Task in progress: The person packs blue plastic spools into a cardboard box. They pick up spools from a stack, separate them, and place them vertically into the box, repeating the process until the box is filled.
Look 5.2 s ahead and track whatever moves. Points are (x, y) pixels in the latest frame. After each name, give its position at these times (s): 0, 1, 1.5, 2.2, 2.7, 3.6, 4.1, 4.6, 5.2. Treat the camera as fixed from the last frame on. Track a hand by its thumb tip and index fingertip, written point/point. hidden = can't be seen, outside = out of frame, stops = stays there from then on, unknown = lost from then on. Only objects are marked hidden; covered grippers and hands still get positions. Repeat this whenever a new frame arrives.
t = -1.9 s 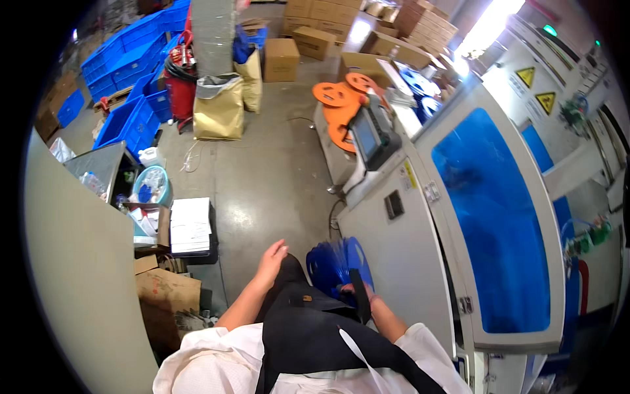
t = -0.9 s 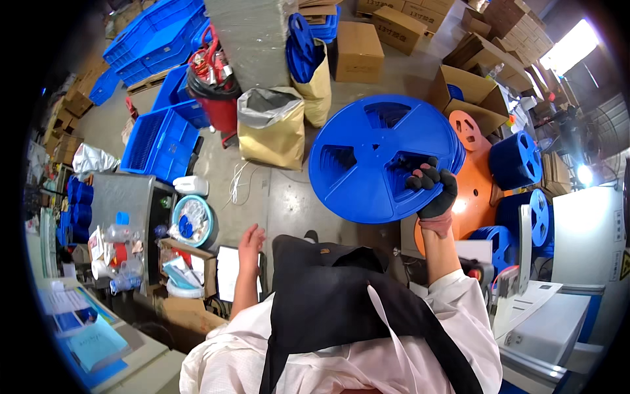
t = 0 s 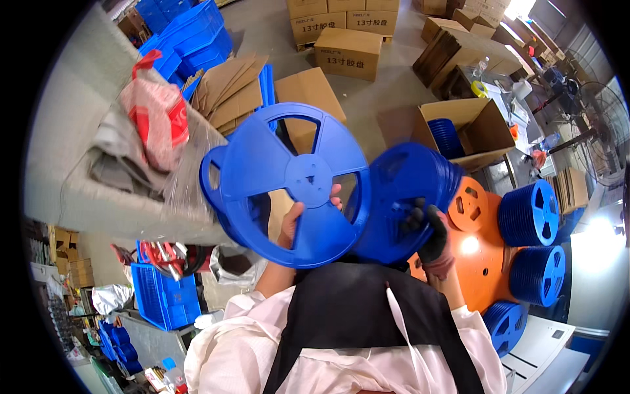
stack of blue plastic spools: (406, 202) (473, 111) (496, 113) (505, 103) (505, 108) (503, 110) (514, 109) (516, 95) (497, 108)
small bunch of blue plastic spools: (295, 184) (380, 76) (430, 75) (458, 75) (474, 137) (463, 85) (464, 78) (482, 134) (463, 96)
left hand: (300, 202)/(325, 180) (387, 40)/(410, 52) (442, 39)/(457, 56) (473, 55)/(475, 71) (485, 94)/(493, 107) (470, 47)/(481, 66) (477, 53)/(483, 69) (483, 93)/(494, 105) (470, 56)/(480, 72)
right hand: (434, 210)/(419, 201) (508, 143)/(502, 129) (523, 136)/(520, 126) (518, 113)/(520, 107) (486, 98)/(493, 106) (512, 112)/(516, 111) (527, 107)/(528, 105) (482, 83)/(488, 86) (508, 112)/(504, 113)

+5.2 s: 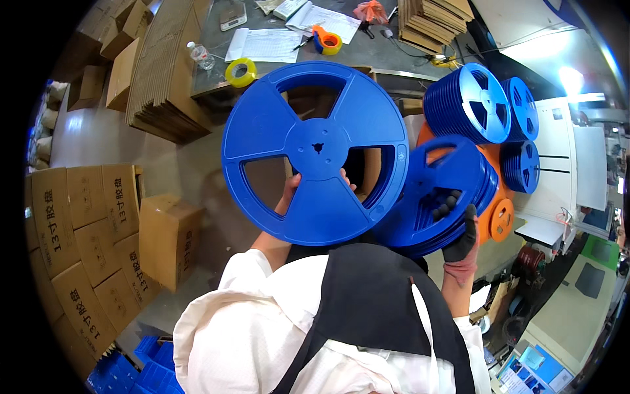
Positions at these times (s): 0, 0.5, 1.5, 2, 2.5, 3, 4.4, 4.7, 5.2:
stack of blue plastic spools: (440, 195) (442, 204) (452, 214) (451, 204) (445, 198) (444, 174) (447, 179) (447, 173) (450, 160)
small bunch of blue plastic spools: (316, 152) (320, 144) (326, 135) (304, 162) (304, 162) (304, 162) hidden hidden hidden
small bunch of blue plastic spools: hidden hidden hidden hidden hidden hidden (290, 132) (267, 127) (359, 146)
left hand: (300, 173)/(340, 162) (304, 150)/(343, 149) (347, 127)/(346, 135) (316, 161)/(313, 169) (335, 160)/(337, 154) (363, 154)/(365, 137) (264, 155)/(306, 138) (237, 154)/(278, 121) (364, 173)/(358, 141)
right hand: (473, 208)/(456, 194) (481, 215)/(472, 206) (469, 249)/(463, 241) (485, 231)/(466, 223) (504, 243)/(489, 228) (514, 224)/(496, 206) (491, 239)/(483, 216) (501, 243)/(493, 212) (468, 226)/(469, 199)

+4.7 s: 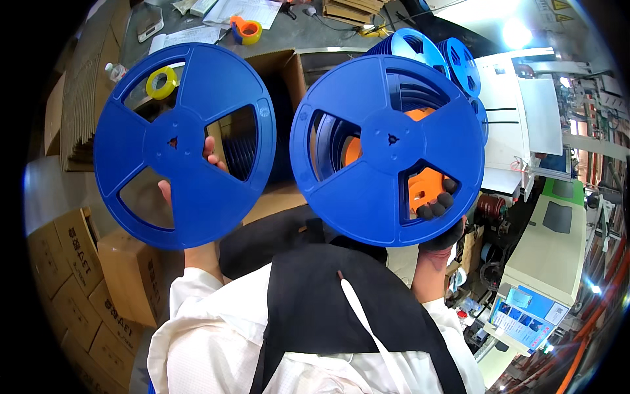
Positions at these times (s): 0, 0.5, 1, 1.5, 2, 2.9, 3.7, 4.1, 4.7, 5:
stack of blue plastic spools: (390, 148) (391, 134) (368, 136) (381, 154) (400, 170) (397, 140) (427, 156) (419, 158) (414, 141) (319, 116)
small bunch of blue plastic spools: (183, 145) (287, 138) (326, 141) (249, 143) (245, 143) (219, 143) (261, 148) (241, 145) (226, 153) (228, 148)
left hand: (159, 185)/(193, 134) (298, 167)/(286, 133) (335, 173)/(307, 126) (252, 163)/(284, 145) (222, 166)/(273, 147) (245, 165)/(258, 143) (255, 173)/(293, 155) (219, 175)/(265, 153) (219, 174)/(249, 150) (282, 164)/(298, 155)
right hand: (462, 211)/(447, 180) (423, 202)/(418, 172) (354, 220)/(372, 183) (399, 185)/(392, 173) (441, 187)/(430, 176) (471, 197)/(449, 170) (480, 197)/(462, 168) (481, 217)/(468, 188) (488, 201)/(466, 167) (292, 235)/(301, 164)

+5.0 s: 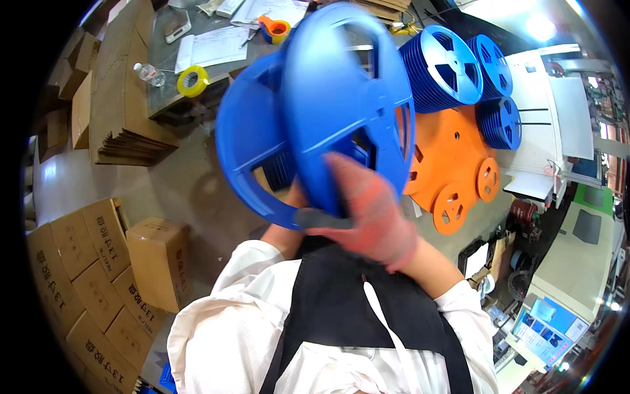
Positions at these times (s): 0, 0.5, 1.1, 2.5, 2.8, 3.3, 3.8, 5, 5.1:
stack of blue plastic spools: (349, 113) (317, 133) (403, 126) (307, 129) (294, 114) (301, 96) (302, 100) (309, 101) (304, 109)
small bunch of blue plastic spools: (261, 143) (253, 155) (244, 170) (272, 162) (256, 134) (265, 120) (255, 117) (252, 115) (257, 115)
left hand: (314, 160)/(332, 152) (318, 166)/(340, 156) (256, 184)/(279, 168) (292, 160)/(289, 152) (287, 138)/(285, 130) (287, 123)/(287, 116) (282, 125)/(281, 119) (293, 123)/(292, 116) (292, 125)/(291, 118)
right hand: (319, 229)/(331, 160) (282, 242)/(274, 206) (486, 182)/(465, 151) (311, 170)/(316, 148) (286, 145)/(290, 125) (295, 117)/(301, 105) (288, 120)/(294, 105) (301, 132)/(308, 112) (304, 154)/(308, 128)

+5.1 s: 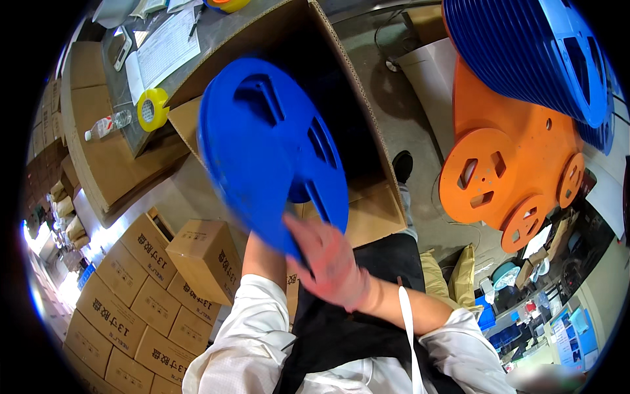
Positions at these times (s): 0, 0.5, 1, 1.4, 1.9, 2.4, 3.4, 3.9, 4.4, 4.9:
stack of blue plastic spools: (276, 163) (252, 212) (242, 228) (230, 176) (285, 127) hidden hidden hidden hidden hidden
small bunch of blue plastic spools: (239, 133) (277, 124) (293, 90) (293, 90) (293, 90) (293, 90) hidden hidden hidden hidden
stack of blue plastic spools: (553, 57) (553, 57) (553, 57) (553, 57) (553, 57) (553, 57) (574, 38) (562, 33) (618, 162) outside
left hand: (286, 148)/(285, 130) (285, 165)/(284, 147) (292, 191)/(289, 172) (329, 251)/(325, 239) (331, 260)/(328, 249) (314, 261)/(312, 248) (384, 239)/(376, 220) (392, 256)/(380, 241) (362, 247)/(355, 227) (271, 263)/(264, 239)
right hand: (291, 261)/(286, 219) (308, 334)/(292, 304) (313, 348)/(291, 321) (268, 240)/(254, 206) (310, 157)/(308, 134) (357, 224)/(366, 194) (528, 88)/(528, 67) (520, 77)/(519, 53) (564, 187)/(570, 148) (557, 389)/(564, 369)

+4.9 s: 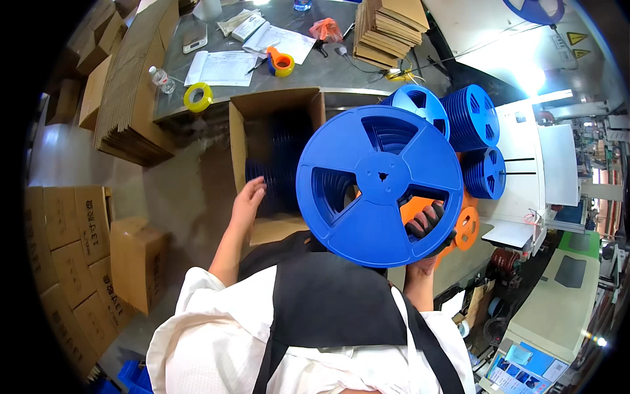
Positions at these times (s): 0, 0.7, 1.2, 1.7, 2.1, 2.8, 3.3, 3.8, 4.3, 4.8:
stack of blue plastic spools: (380, 184) (391, 180) (386, 188) (385, 176) (400, 169) (380, 158) (383, 180) (400, 166) (381, 153) (335, 151)
small bunch of blue plastic spools: hidden hidden (273, 165) (243, 166) (229, 158) (297, 164) (261, 166) (224, 165) (310, 167) (287, 163)
left hand: (263, 190)/(263, 179) (361, 194)/(347, 166) (261, 182)/(302, 168) (225, 185)/(270, 171) (217, 177)/(257, 155) (324, 179)/(333, 163) (251, 180)/(291, 160) (200, 195)/(240, 173) (317, 190)/(306, 160) (313, 190)/(320, 170)
right hand: (459, 230)/(443, 206) (441, 224)/(422, 189) (428, 217)/(406, 194) (457, 225)/(441, 191) (473, 227)/(468, 200) (381, 215)/(387, 181) (426, 200)/(416, 179) (455, 218)/(454, 205) (396, 224)/(402, 184) (332, 240)/(344, 192)

